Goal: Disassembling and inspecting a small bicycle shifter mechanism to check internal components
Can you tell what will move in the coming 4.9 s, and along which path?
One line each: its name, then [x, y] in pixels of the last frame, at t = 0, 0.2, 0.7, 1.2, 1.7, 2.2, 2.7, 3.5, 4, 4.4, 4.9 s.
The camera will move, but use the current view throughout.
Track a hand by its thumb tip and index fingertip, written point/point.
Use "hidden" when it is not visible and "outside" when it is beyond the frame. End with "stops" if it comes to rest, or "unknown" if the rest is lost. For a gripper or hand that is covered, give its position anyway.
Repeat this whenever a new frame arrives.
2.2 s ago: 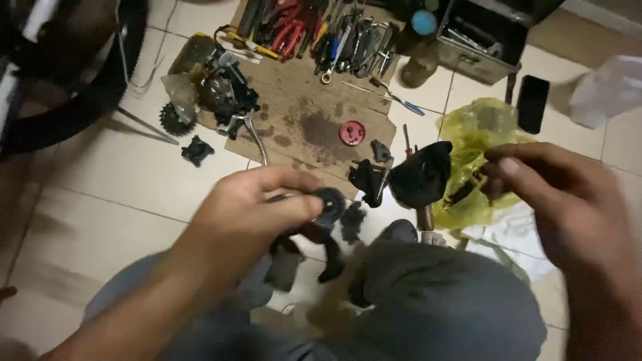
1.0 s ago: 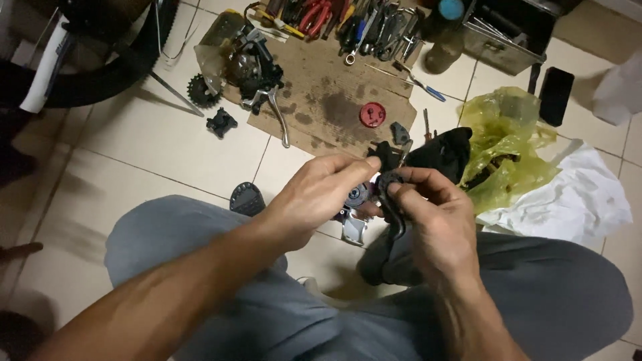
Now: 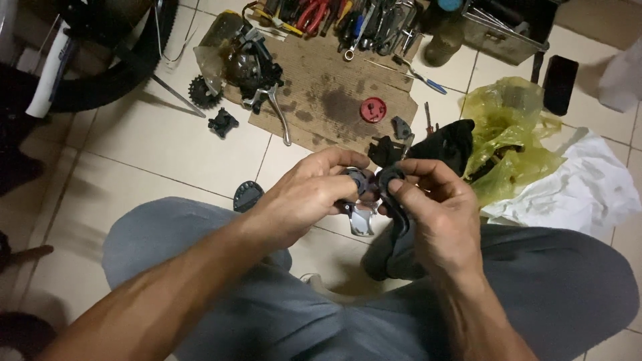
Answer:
shifter mechanism with silver lever: [358, 195] [357, 195] [358, 198] [354, 199] [355, 201] [355, 202] [354, 205] [349, 208] [348, 204] stops
black shifter lever with ratchet: [394, 198] [390, 198] [386, 197] [383, 197] [382, 197] [380, 199] stops
left hand: [352, 200]/[369, 167] [341, 212]/[366, 171] [348, 212]/[370, 173] [360, 174]/[372, 165] [356, 177]/[369, 171] [356, 176]/[366, 171] [358, 178]/[366, 176] [358, 200]/[363, 180] [358, 206]/[365, 178] [359, 206]/[364, 179] [354, 197]/[363, 179]

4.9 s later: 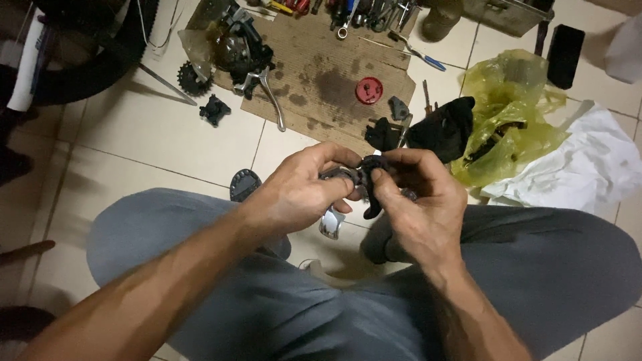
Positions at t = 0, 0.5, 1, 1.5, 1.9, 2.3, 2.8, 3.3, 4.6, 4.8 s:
shifter mechanism with silver lever: [337, 190] [341, 187] [342, 188] [343, 187] [350, 193] [353, 190] [354, 185] [355, 186] [336, 182] [340, 179]
black shifter lever with ratchet: [371, 183] [370, 183] [370, 183] [371, 182] [372, 183] [378, 183] [380, 182] [384, 182] [388, 188] [390, 186]
left hand: [348, 182]/[357, 164] [343, 192]/[355, 170] [333, 194]/[353, 163] [337, 199]/[355, 168] [342, 201]/[357, 165] [346, 191]/[360, 164] [352, 186]/[360, 155] [353, 188]/[364, 156] [346, 186]/[361, 156] [347, 182]/[363, 153]
right hand: [377, 175]/[386, 154] [374, 176]/[384, 156] [378, 173]/[386, 154] [378, 173]/[388, 151] [378, 172]/[388, 152] [382, 171]/[391, 152] [384, 172]/[394, 156] [387, 165]/[396, 150] [384, 171]/[392, 152] [389, 170]/[394, 152]

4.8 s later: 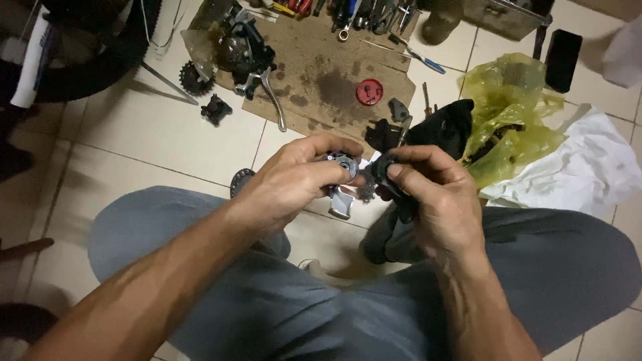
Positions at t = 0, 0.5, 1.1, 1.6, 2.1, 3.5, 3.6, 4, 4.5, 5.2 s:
shifter mechanism with silver lever: [343, 176] [343, 173] [345, 176] [343, 181] [344, 180] [344, 181] [343, 182] [338, 189] [336, 197] [331, 211]
black shifter lever with ratchet: [391, 183] [393, 181] [383, 179] [380, 181] [380, 180] [384, 179] [383, 179] [382, 181] [380, 183] [381, 193]
left hand: [350, 179]/[365, 151] [337, 147]/[360, 139] [337, 159]/[359, 144] [340, 174]/[355, 152] [348, 194]/[356, 155] [333, 192]/[364, 155] [333, 187]/[365, 155] [339, 157]/[368, 159] [345, 147]/[364, 176] [372, 172]/[357, 199]
right hand: [391, 168]/[396, 151] [395, 167]/[402, 149] [383, 175]/[389, 156] [378, 184]/[385, 163] [381, 180]/[388, 161] [386, 178]/[395, 161] [386, 180]/[396, 163] [384, 182]/[394, 166] [378, 182]/[387, 169] [364, 190]/[372, 178]

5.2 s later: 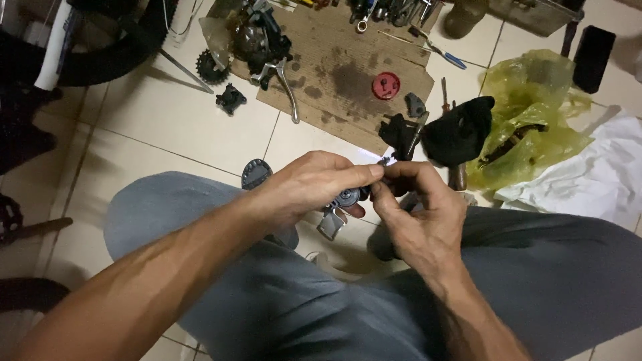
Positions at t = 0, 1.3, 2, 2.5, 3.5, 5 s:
shifter mechanism with silver lever: [341, 204] [328, 215] [321, 216] [322, 211] [339, 194] [345, 192]
black shifter lever with ratchet: [393, 188] [381, 204] [369, 212] [370, 211] [364, 203] [372, 203]
left hand: [385, 165]/[368, 193] [361, 200]/[355, 208] [354, 197]/[347, 197] [356, 194]/[344, 176] [335, 203]/[349, 168] [337, 202]/[356, 163]
right hand: [376, 184]/[384, 172] [377, 185]/[374, 175] [379, 194]/[371, 188] [384, 193]/[366, 170] [383, 198]/[370, 172] [386, 191]/[369, 171]

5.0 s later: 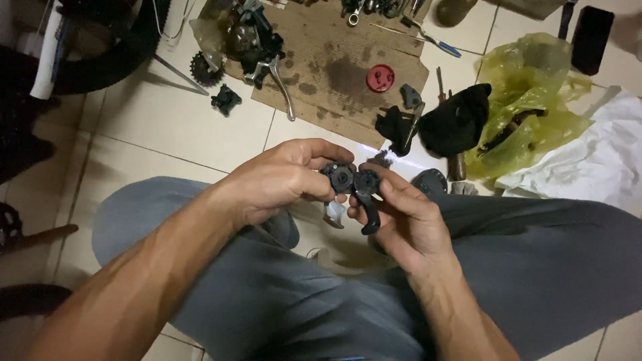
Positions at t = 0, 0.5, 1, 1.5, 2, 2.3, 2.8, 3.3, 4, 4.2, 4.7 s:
left hand: [331, 197]/[350, 157] [336, 197]/[352, 154] [335, 195]/[351, 154] [332, 198]/[353, 156] [328, 198]/[351, 158] [328, 197]/[351, 157] [334, 197]/[350, 156] [338, 199]/[350, 156] [338, 199]/[350, 159] [338, 201]/[350, 159] [343, 193]/[350, 165]

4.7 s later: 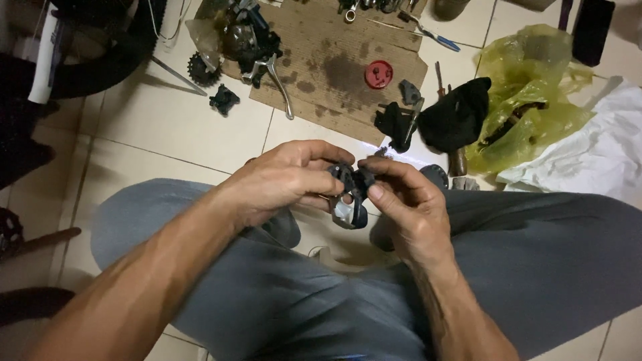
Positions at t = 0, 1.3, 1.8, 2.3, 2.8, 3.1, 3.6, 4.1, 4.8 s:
black shifter lever with ratchet: [360, 193] [355, 195] [353, 195] [349, 190] [350, 182] [351, 178] [351, 180] [348, 175] [360, 176]
left hand: [341, 189]/[349, 161] [328, 182]/[350, 166] [328, 180]/[348, 160] [337, 186]/[357, 162] [338, 191]/[357, 161] [350, 188]/[363, 160] [344, 185]/[361, 161] [349, 191]/[358, 156] [350, 192]/[361, 142]
right hand: [371, 186]/[373, 162] [367, 193]/[369, 168] [357, 194]/[362, 169] [344, 192]/[356, 170] [347, 193]/[358, 168] [344, 194]/[362, 162] [347, 194]/[358, 169] [342, 194]/[358, 166] [358, 194]/[373, 166]

